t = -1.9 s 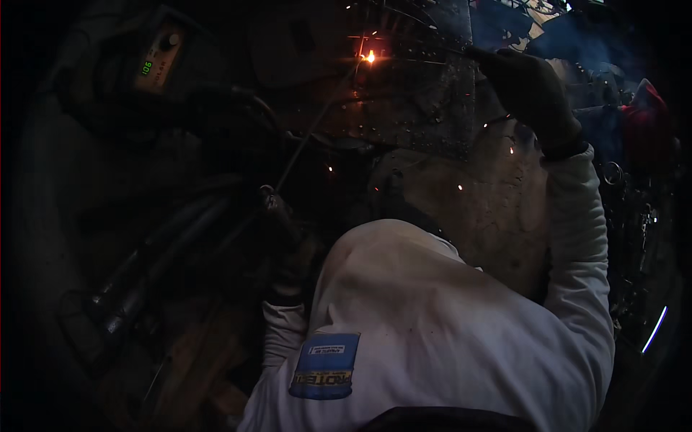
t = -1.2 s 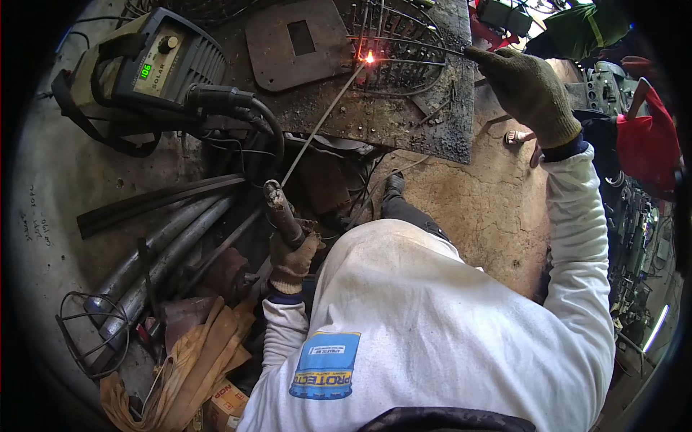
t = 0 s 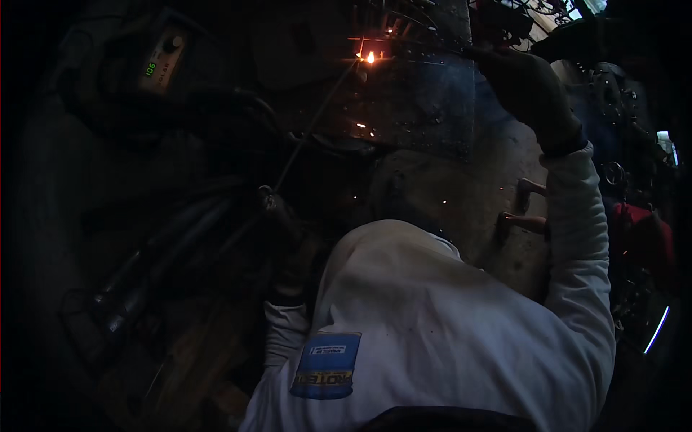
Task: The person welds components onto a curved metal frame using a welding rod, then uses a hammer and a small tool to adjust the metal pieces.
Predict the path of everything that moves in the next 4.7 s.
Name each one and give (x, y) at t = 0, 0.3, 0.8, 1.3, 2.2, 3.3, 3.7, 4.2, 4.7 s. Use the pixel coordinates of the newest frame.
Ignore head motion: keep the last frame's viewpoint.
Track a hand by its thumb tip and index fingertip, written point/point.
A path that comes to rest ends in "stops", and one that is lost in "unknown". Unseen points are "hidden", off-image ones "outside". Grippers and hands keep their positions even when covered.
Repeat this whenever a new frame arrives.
electrode holder with welding rod: (278, 215) (281, 213) (281, 212) (279, 215) (281, 227) (295, 225) (295, 223) (258, 219) (254, 220)
thin metal rod: (422, 44) (421, 45) (421, 44) (419, 44) (421, 82) (404, 82) (405, 82) (331, 180) (349, 197)
left hand: (306, 225)/(277, 203) (315, 235)/(312, 228) (316, 234)/(309, 225) (316, 237)/(308, 227) (322, 242)/(310, 231) (337, 237)/(324, 225) (340, 236)/(328, 225) (324, 221)/(309, 201) (310, 204)/(287, 198)
right hand: (488, 66)/(468, 50) (492, 68)/(464, 47) (489, 66)/(465, 49) (484, 64)/(464, 51) (489, 100)/(470, 84) (466, 92)/(442, 77) (465, 94)/(452, 82) (408, 188)/(386, 171) (409, 173)/(392, 160)

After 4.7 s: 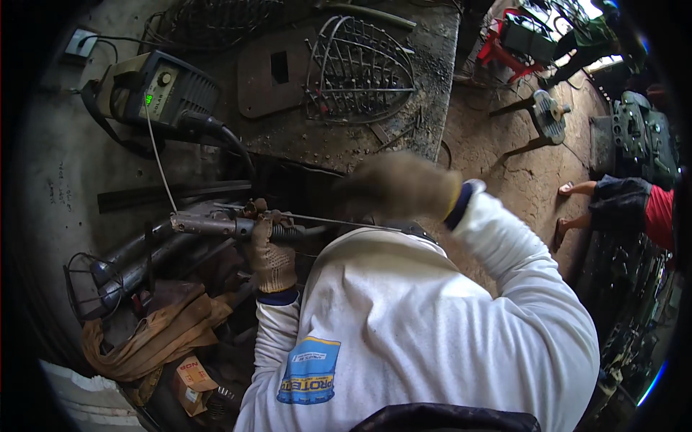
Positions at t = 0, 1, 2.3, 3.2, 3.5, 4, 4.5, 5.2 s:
electrode holder with welding rod: (222, 225) (222, 257) (206, 232) (210, 234) (209, 239) (215, 246) (227, 263) (277, 301)
thin metal rod: (308, 217) (298, 234) (267, 236) (268, 233) (267, 239) (272, 240) (294, 240) (353, 241)
metal-handled hammer: (365, 12) (438, 23) (352, 175) (365, 170) (368, 173) (384, 188) (457, 117) (428, 49)
left hand: (270, 219)/(253, 210) (289, 248)/(275, 230) (257, 238)/(247, 222) (263, 242)/(252, 224) (273, 250)/(262, 235) (271, 247)/(258, 230) (285, 248)/(265, 234) (347, 259)/(317, 252)
right hand: (352, 202)/(343, 187) (441, 53)/(439, 52) (371, 121)/(366, 126) (379, 121)/(370, 123) (379, 121)/(372, 122) (386, 131)/(376, 136) (450, 70)/(445, 76) (408, 32)/(407, 21)

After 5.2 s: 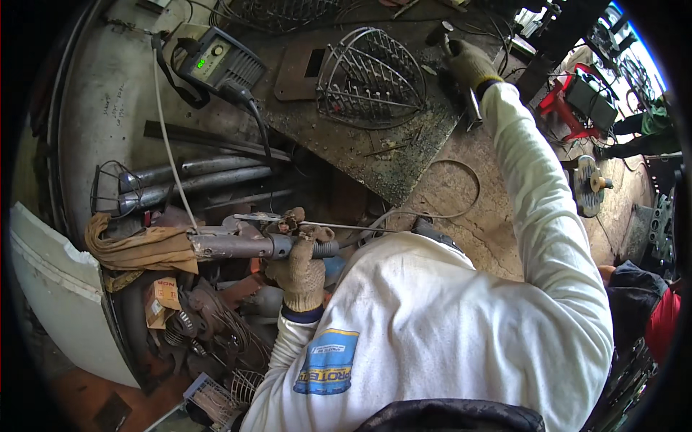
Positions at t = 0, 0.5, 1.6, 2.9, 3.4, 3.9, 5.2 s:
electrode holder with welding rod: (240, 246) (258, 227) (455, 157) outside outside (558, 3) (547, 13)
thin metal rod: (319, 224) (338, 218) (458, 168) hidden hidden hidden hidden
metal-handled hammer: (463, 76) (461, 62) (458, 45) stops
left hand: (308, 236)/(287, 221) (331, 224)/(321, 203) (468, 178)/(430, 154) (532, 78)/(519, 66) (491, 91)/(479, 80) (470, 111)/(458, 100) (442, 148)/(430, 142)
right hand: (447, 55)/(450, 44) (473, 97)/(479, 89) (485, 92)/(476, 92) (557, 2)/(569, 4) (544, 5)/(554, 6) (545, 12)/(552, 15) (454, 53)/(448, 41)

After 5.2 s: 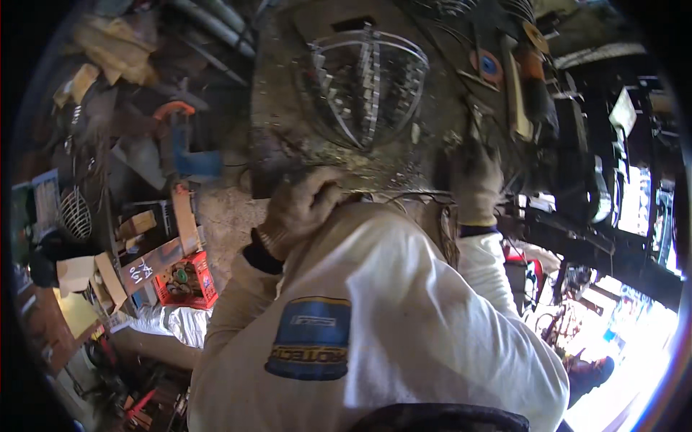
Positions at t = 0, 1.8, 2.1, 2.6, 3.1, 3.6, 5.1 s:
left hand: (340, 190)/(339, 175) (358, 182)/(350, 169) (357, 190)/(349, 180) (220, 189)/(222, 181) (170, 201)/(173, 197) (215, 239)/(214, 239) (288, 143)/(267, 130)
right hand: (457, 149)/(467, 137) (397, 174)/(381, 164) (367, 187)/(359, 175) (244, 185)/(241, 173) (252, 159)/(252, 153) (237, 173)/(236, 158) (407, 172)/(409, 158)

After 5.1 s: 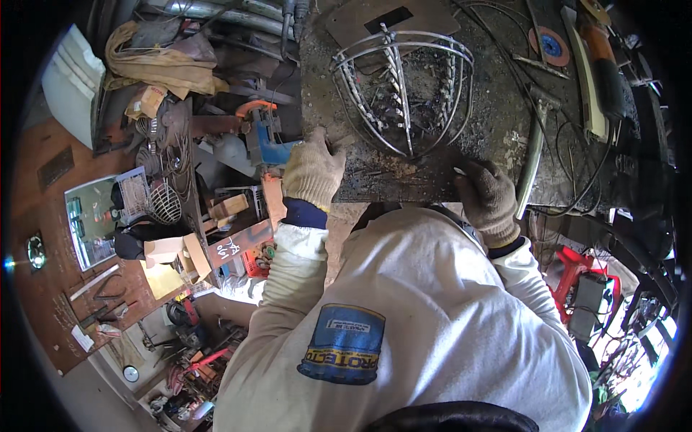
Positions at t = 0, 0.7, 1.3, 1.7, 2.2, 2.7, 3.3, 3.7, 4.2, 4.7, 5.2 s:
small flat metal strip: hidden (337, 83) (356, 76) (361, 76) (356, 76) (359, 77) (356, 77) (353, 92) stops
small white chalk piece: (458, 171) (463, 166) (427, 128) hidden hidden hidden hidden (404, 76) (387, 79) hidden hidden
left hand: (344, 149)/(323, 137) (325, 87)/(335, 92) (344, 80)/(355, 86) (348, 79)/(357, 94) (347, 80)/(354, 96) (348, 81)/(357, 93) (344, 80)/(354, 94) (343, 98)/(350, 109) (345, 89)/(352, 108) stops
right hand: (461, 179)/(461, 164) (466, 172)/(464, 157) (434, 135)/(426, 113) (380, 79)/(374, 68) (366, 76)/(356, 71) (382, 71)/(370, 64) (370, 38)/(350, 28) (418, 80)/(408, 62) (402, 82)/(389, 66) (389, 80)/(368, 68) (388, 82)/(369, 72)

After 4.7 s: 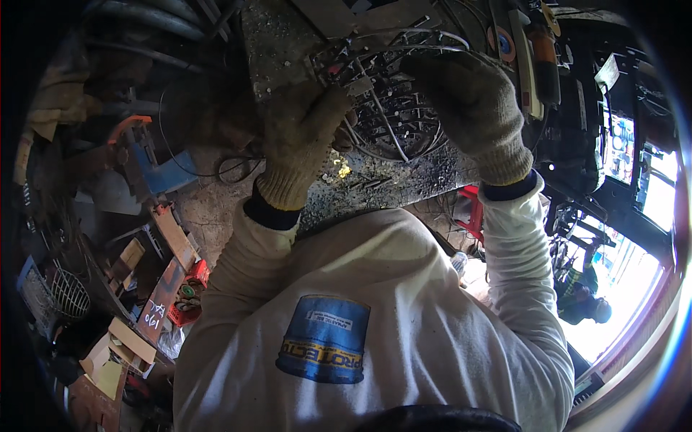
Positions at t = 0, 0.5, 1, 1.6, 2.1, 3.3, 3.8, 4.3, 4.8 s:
small flat metal strip: (357, 87) (356, 86) (357, 84) (359, 99) (364, 100) (370, 117) stops
left hand: (345, 90)/(345, 113) (344, 90)/(343, 111) (346, 90)/(344, 108) (343, 105)/(345, 121) (353, 104)/(350, 123) (352, 123)/(356, 143) (358, 119)/(358, 128) (360, 122)/(353, 134) (358, 121)/(353, 135)
right hand: (423, 84)/(401, 65) (418, 84)/(396, 69) (408, 90)/(375, 75) (453, 78)/(446, 61) (430, 115)/(408, 89) (474, 116)/(465, 99) (437, 139)/(418, 120) (410, 133)/(394, 112) (424, 126)/(412, 106)

